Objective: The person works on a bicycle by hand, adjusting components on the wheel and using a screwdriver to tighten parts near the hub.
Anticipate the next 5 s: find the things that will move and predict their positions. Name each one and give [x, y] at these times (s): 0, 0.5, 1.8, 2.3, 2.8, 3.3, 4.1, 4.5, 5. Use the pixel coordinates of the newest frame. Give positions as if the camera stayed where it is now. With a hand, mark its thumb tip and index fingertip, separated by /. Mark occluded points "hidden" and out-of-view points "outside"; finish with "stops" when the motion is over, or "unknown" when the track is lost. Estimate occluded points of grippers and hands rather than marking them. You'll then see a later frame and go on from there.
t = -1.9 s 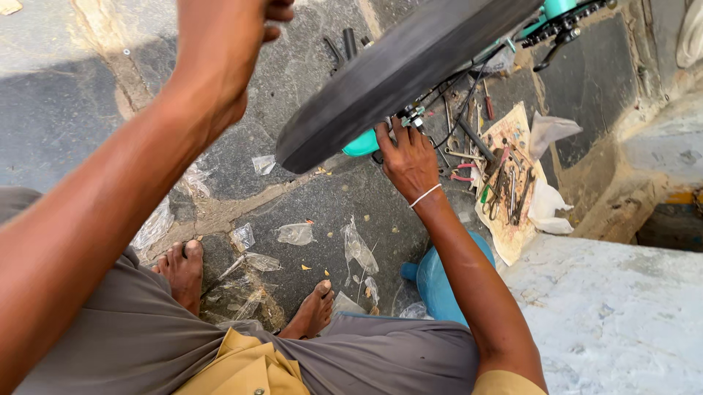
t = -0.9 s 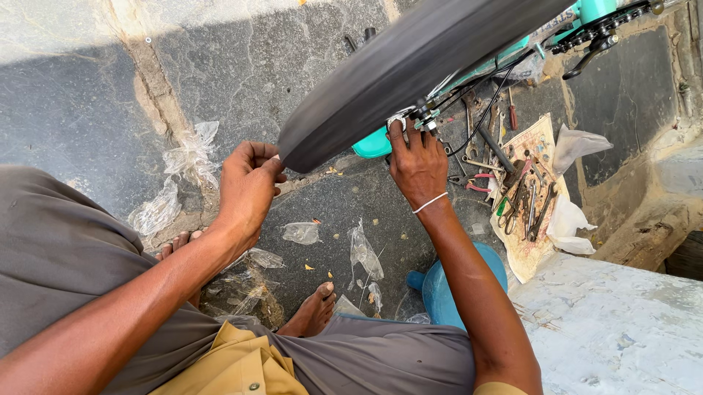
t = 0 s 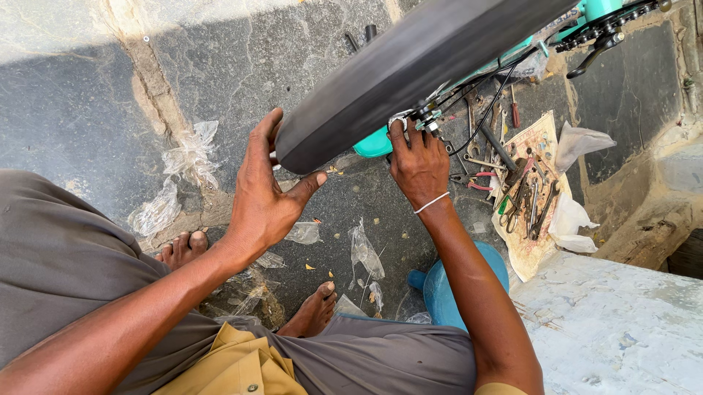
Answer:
bicycle wheel with black knobby tire: [415, 68] [418, 68] [430, 48] [449, 72] [453, 77] [454, 77] [386, 71] [394, 78] [414, 79]
small round metal spoke wrench: [398, 123] [396, 124] [371, 144] [386, 115] [385, 119] [380, 110] [521, 171] [393, 136] hidden
left hand: [322, 178]/[281, 115] [327, 166]/[297, 127] [371, 131]/[339, 78] [394, 110]/[361, 69] [400, 119]/[358, 71] [401, 97]/[348, 87] [275, 201]/[265, 190] [190, 44]/[190, 49] [248, 121]/[254, 124]
right hand: [398, 140]/[398, 120] [397, 141]/[397, 121] [365, 164]/[382, 138] [366, 139]/[405, 97] [369, 139]/[399, 98] [380, 119]/[386, 91] [484, 187]/[514, 176] [382, 149]/[390, 137] [385, 147]/[389, 133]

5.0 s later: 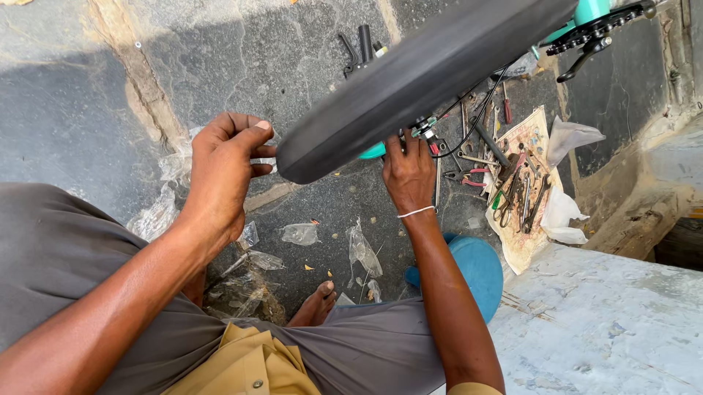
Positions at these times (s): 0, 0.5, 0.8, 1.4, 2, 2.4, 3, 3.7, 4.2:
left hand: [261, 129]/[266, 131] [257, 131]/[263, 133] [253, 130]/[258, 132] [251, 144]/[255, 135] [320, 199]/[286, 129] [310, 193]/[287, 149] [396, 145]/[363, 38] [334, 189]/[301, 125] [340, 152]/[316, 105]
right hand: [390, 144]/[393, 130] [391, 146]/[392, 132] [394, 148]/[394, 134] [396, 146]/[394, 133] [392, 150]/[389, 132] [390, 153]/[391, 140] [378, 153]/[387, 145] [373, 156]/[379, 143] [365, 136]/[395, 110]

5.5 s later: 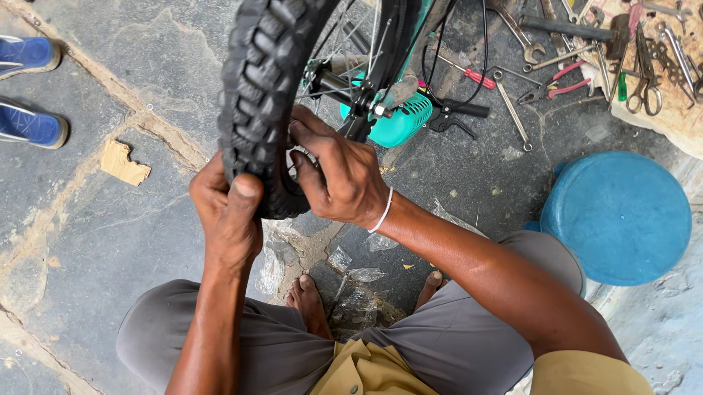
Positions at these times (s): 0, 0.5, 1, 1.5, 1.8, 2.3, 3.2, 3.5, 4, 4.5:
bicycle wheel with black knobby tire: [310, 86] [299, 85] [318, 95] [291, 110] [301, 103] [285, 103] [276, 104] [280, 104] [256, 118] [320, 90]
small round metal spoke wrench: hidden hidden [341, 160] [355, 143] hidden hidden hidden hidden hidden hidden
left hand: [243, 185]/[263, 157] [228, 154]/[244, 123] [292, 208]/[271, 198] [127, 178]/[149, 173] [184, 186]/[199, 188] [184, 191]/[193, 195] [190, 196]/[201, 195] [196, 196]/[206, 198] [177, 211]/[201, 198] [311, 228]/[279, 199]
right hand: [301, 149]/[300, 126] [280, 130]/[277, 102] [333, 173]/[339, 149] [354, 158]/[353, 143] [370, 147]/[364, 135] [384, 150]/[390, 138] [382, 152]/[380, 127] [388, 149]/[390, 133] [393, 147]/[401, 140] [396, 145]/[406, 140]

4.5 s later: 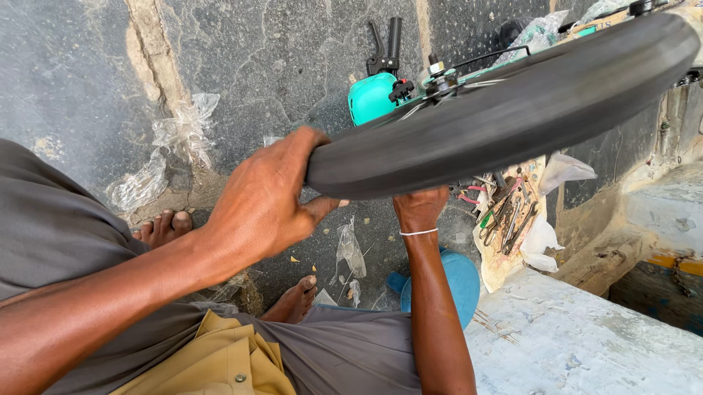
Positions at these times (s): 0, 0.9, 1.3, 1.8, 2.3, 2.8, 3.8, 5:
bicycle wheel with black knobby tire: [497, 113] [517, 119] [500, 117] [506, 115] [513, 124] [515, 131] [512, 134] [445, 119]
small round metal spoke wrench: hidden hidden hidden hidden [477, 161] [463, 165] [477, 160] [421, 161]
left hand: [336, 205]/[326, 148] [403, 231]/[396, 106] [331, 213]/[305, 129] [368, 214]/[362, 122] [433, 199]/[379, 141] [449, 209]/[408, 122] [448, 199]/[397, 139] [261, 68]/[261, 72]
right hand: [398, 164]/[408, 167] [396, 165]/[404, 156] [395, 162]/[405, 164] [401, 162]/[412, 151] [444, 180]/[504, 159] [439, 187]/[480, 146] [486, 175]/[476, 145] [410, 176]/[421, 161]

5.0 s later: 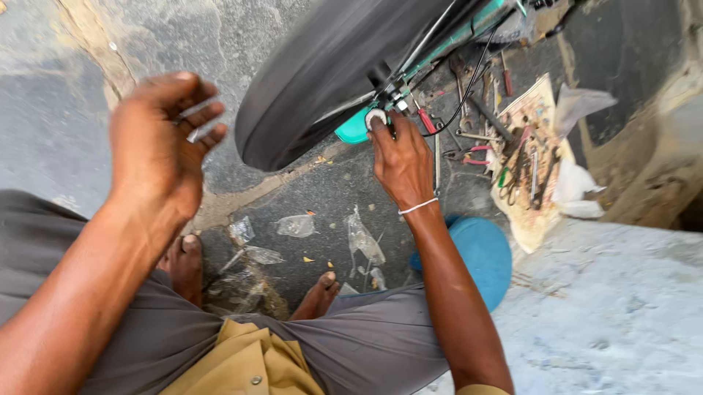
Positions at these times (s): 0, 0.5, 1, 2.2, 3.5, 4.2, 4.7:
bicycle wheel with black knobby tire: [357, 68] [383, 55] [381, 52] [363, 55] [349, 69] [363, 52] [391, 61]
small round metal spoke wrench: [376, 118] hidden hidden hidden hidden [343, 126] [346, 113]
left hand: [189, 79]/[191, 82] [216, 111]/[218, 113] [212, 114]/[215, 114] [303, 184]/[212, 98] [295, 164]/[237, 100] [299, 153]/[282, 99] [331, 145]/[299, 94]
right hand: [372, 135]/[375, 119] [373, 126]/[370, 110] [379, 128]/[377, 115] [381, 128]/[378, 113] [370, 130]/[369, 118] [332, 145]/[348, 121] [354, 117]/[357, 88]

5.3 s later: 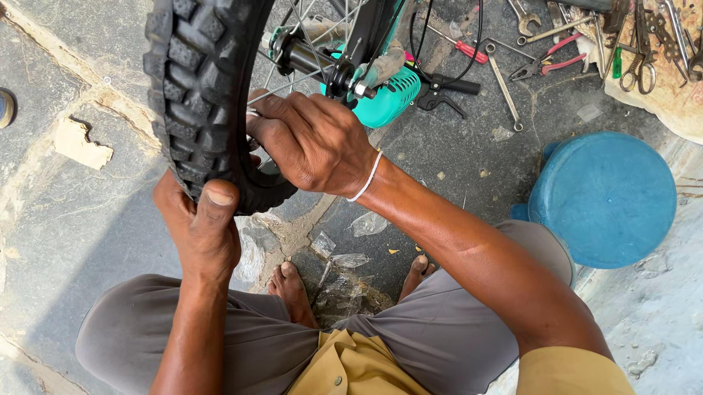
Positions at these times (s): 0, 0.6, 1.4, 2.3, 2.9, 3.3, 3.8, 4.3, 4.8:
bicycle wheel with black knobby tire: [264, 66] [266, 70] [284, 98] [296, 75] [278, 79] [254, 95] [200, 121] [203, 116] [264, 88]
small round metal spoke wrench: [253, 118] [298, 122] [339, 125] hidden hidden hidden hidden hidden hidden
left hand: [214, 195]/[229, 157] [216, 177]/[223, 147] [182, 191]/[193, 190] [193, 198]/[204, 200] [161, 208]/[212, 194] [251, 233]/[204, 200] [211, 227]/[139, 208] [232, 214]/[132, 192] [262, 214]/[222, 186]
right hand: [260, 129]/[259, 116] [270, 136]/[261, 113] [341, 142]/[335, 125] [359, 131]/[344, 114] [358, 132]/[342, 113] [362, 131]/[345, 116] [353, 134]/[343, 120] [354, 130]/[351, 123] [333, 128]/[326, 113]

